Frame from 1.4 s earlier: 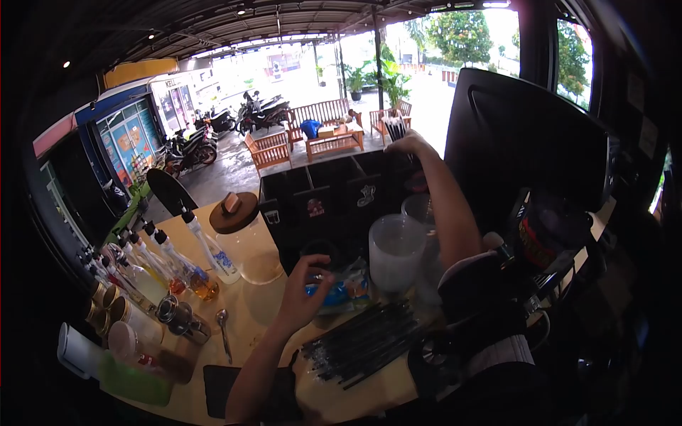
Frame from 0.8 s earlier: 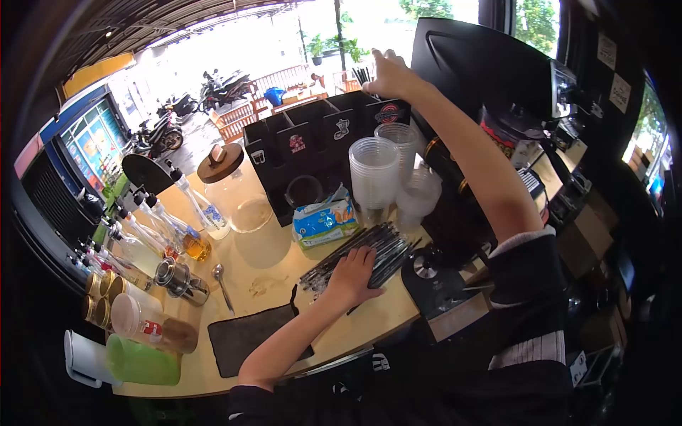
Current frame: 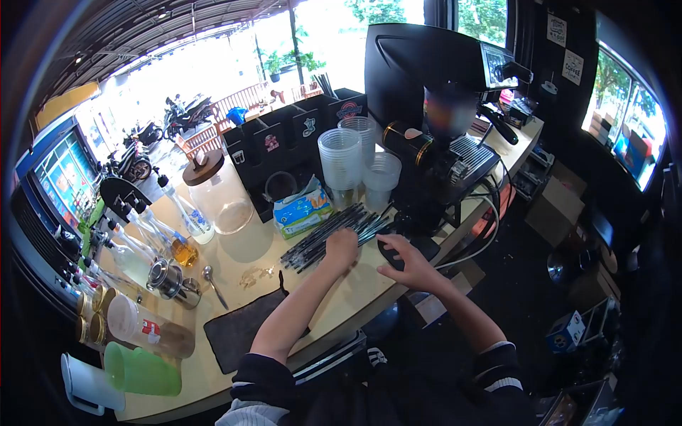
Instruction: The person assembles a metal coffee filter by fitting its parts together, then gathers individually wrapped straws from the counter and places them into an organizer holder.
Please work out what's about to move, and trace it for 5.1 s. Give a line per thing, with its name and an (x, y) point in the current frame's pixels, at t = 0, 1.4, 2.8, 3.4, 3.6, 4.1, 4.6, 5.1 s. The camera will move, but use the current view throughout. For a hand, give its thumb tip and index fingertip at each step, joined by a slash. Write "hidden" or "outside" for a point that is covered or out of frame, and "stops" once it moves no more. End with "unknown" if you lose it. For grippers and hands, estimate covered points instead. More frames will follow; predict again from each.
bunch of wrapped black straws: (337, 234) (328, 226) (184, 284) (218, 298) (218, 298) (203, 303) (205, 294) (203, 290)
left hand: (350, 244)/(348, 237) (337, 227)/(335, 226) (223, 302)/(215, 260) (246, 314)/(241, 301) (241, 307)/(241, 297) (220, 303)/(227, 284) (220, 293)/(225, 287) (208, 289)/(215, 282)
right hand: (380, 268)/(379, 234) (368, 259)/(369, 226) (221, 323)/(220, 315) (239, 338)/(227, 301) (239, 338)/(229, 311) (235, 323)/(235, 325) (233, 312)/(231, 320) (233, 309)/(229, 310)

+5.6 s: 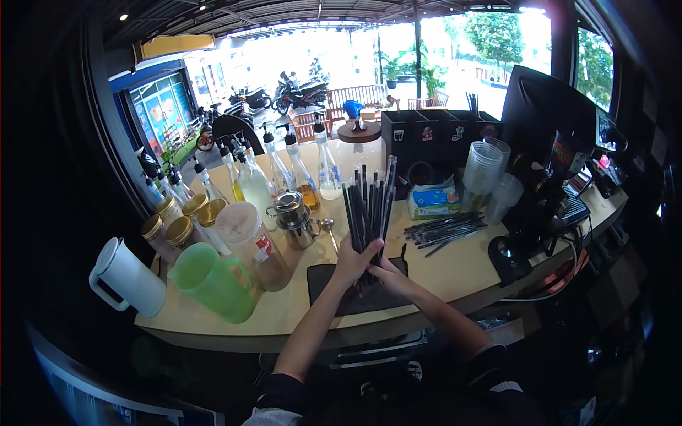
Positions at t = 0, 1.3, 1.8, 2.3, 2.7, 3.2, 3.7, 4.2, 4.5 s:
bunch of wrapped black straws: (368, 220) (422, 209) (472, 169) (504, 87) (498, 91) (483, 108) (473, 104) stops
left hand: (377, 236)/(372, 228) (441, 233)/(430, 232) (483, 196)/(473, 191) (481, 132)/(467, 113) (452, 134)/(444, 115) (455, 142)/(446, 121) (455, 146)/(447, 121) (464, 139)/(459, 114) (483, 181)/(480, 171)
right hand: (366, 263)/(360, 250) (434, 168)/(451, 130) (462, 166)/(465, 131) (502, 53)/(504, 57) (493, 57)/(500, 63) (476, 93)/(478, 90) (470, 114)/(481, 98) (478, 109)/(486, 89) (488, 130)/(490, 108)

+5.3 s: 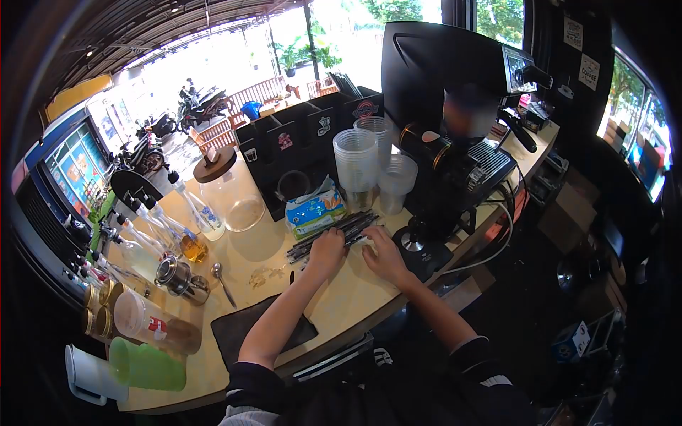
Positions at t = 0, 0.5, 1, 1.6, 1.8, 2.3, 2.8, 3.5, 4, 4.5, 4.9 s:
bunch of wrapped black straws: (335, 236) (341, 232) (310, 226) (281, 224) (289, 232) (283, 233) (276, 235) (308, 236) (310, 234) (313, 233) (314, 227)
left hand: (343, 249)/(338, 236) (339, 246)/(332, 236) (313, 238)/(316, 224) (296, 240)/(295, 224) (299, 238)/(304, 236) (295, 234)/(300, 230) (288, 232)/(291, 227) (319, 246)/(319, 244) (304, 237)/(313, 238) (303, 236)/(316, 237) (308, 234)/(317, 233)
right hand: (367, 246)/(366, 232) (368, 243)/(369, 230) (333, 243)/(333, 226) (288, 263)/(286, 263) (294, 273)/(289, 268) (306, 263)/(301, 245) (313, 261)/(307, 257) (302, 228)/(302, 235) (305, 227)/(300, 228) (308, 226)/(306, 223) (312, 222)/(308, 218)

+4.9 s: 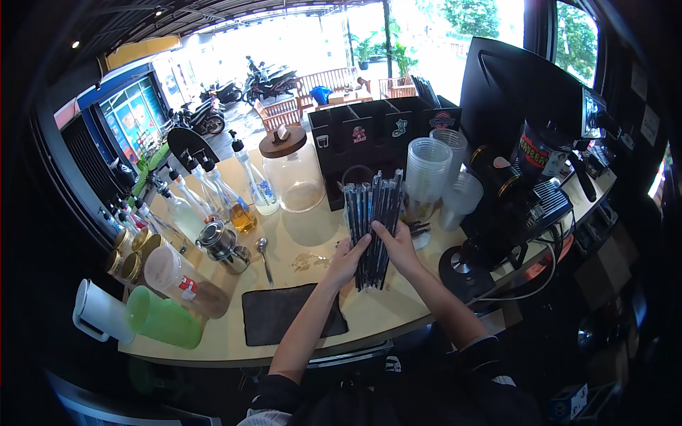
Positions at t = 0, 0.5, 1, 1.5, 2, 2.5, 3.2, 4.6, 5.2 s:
bunch of wrapped black straws: (373, 227) (375, 227) (378, 227) (381, 224) (386, 222) (386, 215) (457, 62) (426, 87) (429, 83)
left hand: (366, 233)/(375, 234) (370, 233)/(378, 236) (375, 232)/(378, 235) (375, 231)/(384, 224) (391, 234)/(388, 216) (397, 239)/(391, 227) (395, 140)/(377, 111) (385, 149)/(371, 109) unknown
right hand: (374, 222)/(371, 217) (383, 219)/(374, 213) (385, 220)/(375, 213) (387, 219)/(378, 213) (395, 215)/(381, 212) (388, 218)/(383, 211) (445, 27)/(449, 31) (424, 92)/(426, 94) (435, 95)/(437, 94)

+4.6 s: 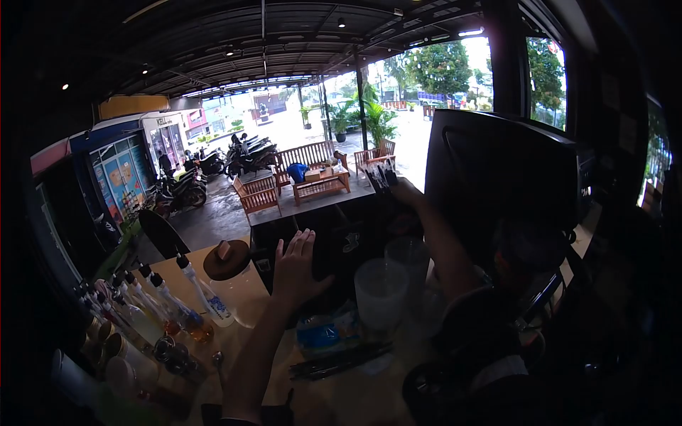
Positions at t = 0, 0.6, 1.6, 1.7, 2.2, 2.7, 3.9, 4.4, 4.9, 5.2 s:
bunch of wrapped black straws: (341, 360) (341, 360) (341, 360) (341, 360) (341, 360) (341, 360) (319, 355) (318, 348) (323, 355) (310, 360)
right hand: (383, 186)/(387, 187) (394, 190)/(398, 187) (349, 165)/(358, 148) (359, 182)/(360, 160) (352, 181)/(358, 156) (323, 219)/(319, 198) (331, 359)/(323, 349) (325, 358)/(322, 348) (308, 361)/(299, 351) (296, 372)/(281, 353)

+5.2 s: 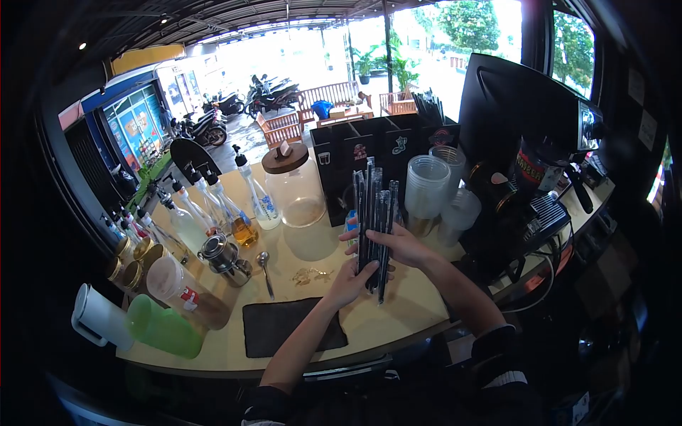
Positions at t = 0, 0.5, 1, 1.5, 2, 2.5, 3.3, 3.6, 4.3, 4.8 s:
bunch of wrapped black straws: (375, 226) (373, 229) (380, 226) (381, 226) (388, 240) (464, 87) (439, 93) (432, 109) (433, 105) (429, 103)
left hand: (377, 259)/(384, 261) (375, 262)/(389, 261) (378, 258)/(394, 265) (396, 249)/(389, 258) (408, 246)/(401, 251) (416, 200)/(405, 178) (406, 173)/(399, 159) (405, 171)/(400, 157) (397, 171)/(391, 155) (389, 178)/(382, 163)
right hand: (369, 228)/(351, 217) (371, 226)/(354, 214) (367, 227)/(356, 213) (367, 221)/(369, 203) (390, 219)/(389, 181) (457, 36)/(457, 43) (429, 70)/(431, 73) (428, 100)/(431, 104) (422, 84)/(421, 82) (413, 73)/(423, 80)

